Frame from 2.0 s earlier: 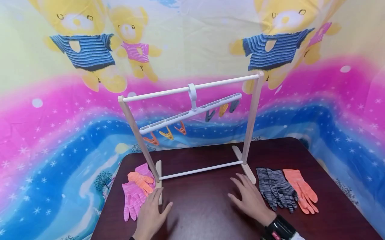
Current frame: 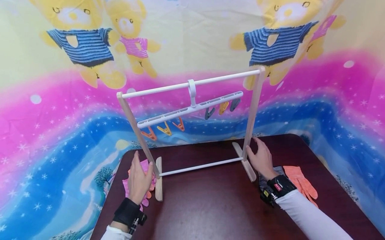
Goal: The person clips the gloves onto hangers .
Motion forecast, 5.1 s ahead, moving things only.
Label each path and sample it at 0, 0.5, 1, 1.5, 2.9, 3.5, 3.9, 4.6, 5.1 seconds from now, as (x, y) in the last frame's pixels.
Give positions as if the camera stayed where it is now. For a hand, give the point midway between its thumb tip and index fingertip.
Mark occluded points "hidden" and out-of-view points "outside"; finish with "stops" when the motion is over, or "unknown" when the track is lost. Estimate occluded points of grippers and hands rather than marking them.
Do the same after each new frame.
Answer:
left hand: (145, 158) (145, 149) (146, 144) (147, 146) (150, 150) stops
right hand: (253, 142) (251, 133) (248, 132) (249, 134) stops

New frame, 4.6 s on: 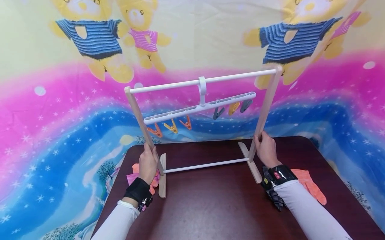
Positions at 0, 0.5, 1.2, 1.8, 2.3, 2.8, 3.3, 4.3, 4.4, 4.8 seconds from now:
right hand: (259, 137) (259, 137) (260, 140) (261, 142) (262, 144) (262, 145) stops

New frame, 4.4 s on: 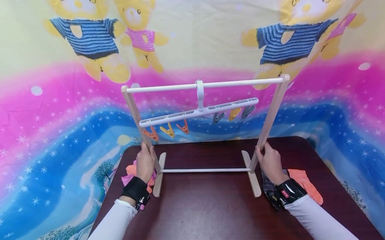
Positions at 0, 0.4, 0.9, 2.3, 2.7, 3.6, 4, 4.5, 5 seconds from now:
left hand: (153, 146) (153, 147) (153, 146) (153, 147) (153, 147) (153, 151) (153, 157) (153, 167) (154, 173)
right hand: (260, 148) (260, 148) (260, 147) (260, 148) (259, 148) (263, 150) (264, 157) (262, 168) (255, 173)

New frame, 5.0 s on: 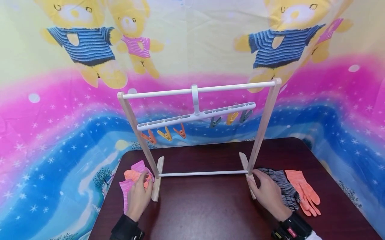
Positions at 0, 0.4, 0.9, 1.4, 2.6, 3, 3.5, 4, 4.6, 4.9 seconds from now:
pink glove: (126, 193) (126, 193) (126, 193) (126, 193) (133, 195) (133, 195) (133, 196) (132, 195) (133, 189) (135, 185)
left hand: (152, 176) (149, 180) (144, 185) (138, 188) (135, 191) (134, 195) (132, 195) (131, 194) (133, 188) (136, 184)
right hand: (252, 175) (243, 178) (227, 186) (216, 190) (192, 202) (190, 202) (192, 201) (191, 198) (188, 191) (185, 187)

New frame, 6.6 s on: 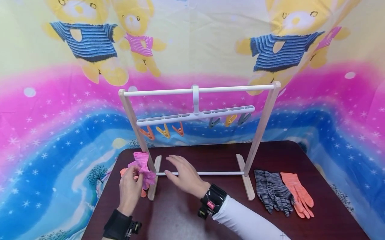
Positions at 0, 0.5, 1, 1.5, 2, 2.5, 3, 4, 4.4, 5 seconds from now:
pink glove: (144, 169) (145, 167) (145, 166) (145, 165) (145, 166) (144, 166) (145, 166) (150, 166) (153, 165) (154, 163)
left hand: (143, 173) (143, 172) (144, 170) (143, 169) (142, 169) (141, 170) (143, 170) (149, 172) (151, 171) (153, 170)
right hand: (167, 165) (161, 157) (155, 148) (152, 141) (150, 136) (149, 134) (147, 142) (151, 143) (152, 142) (152, 139)

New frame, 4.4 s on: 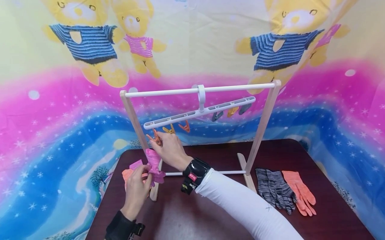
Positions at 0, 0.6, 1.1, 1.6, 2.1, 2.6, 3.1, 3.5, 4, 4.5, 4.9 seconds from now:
pink glove: (155, 165) (156, 164) (156, 163) (156, 160) stops
left hand: (153, 172) (155, 171) (156, 170) (156, 168) (156, 167) stops

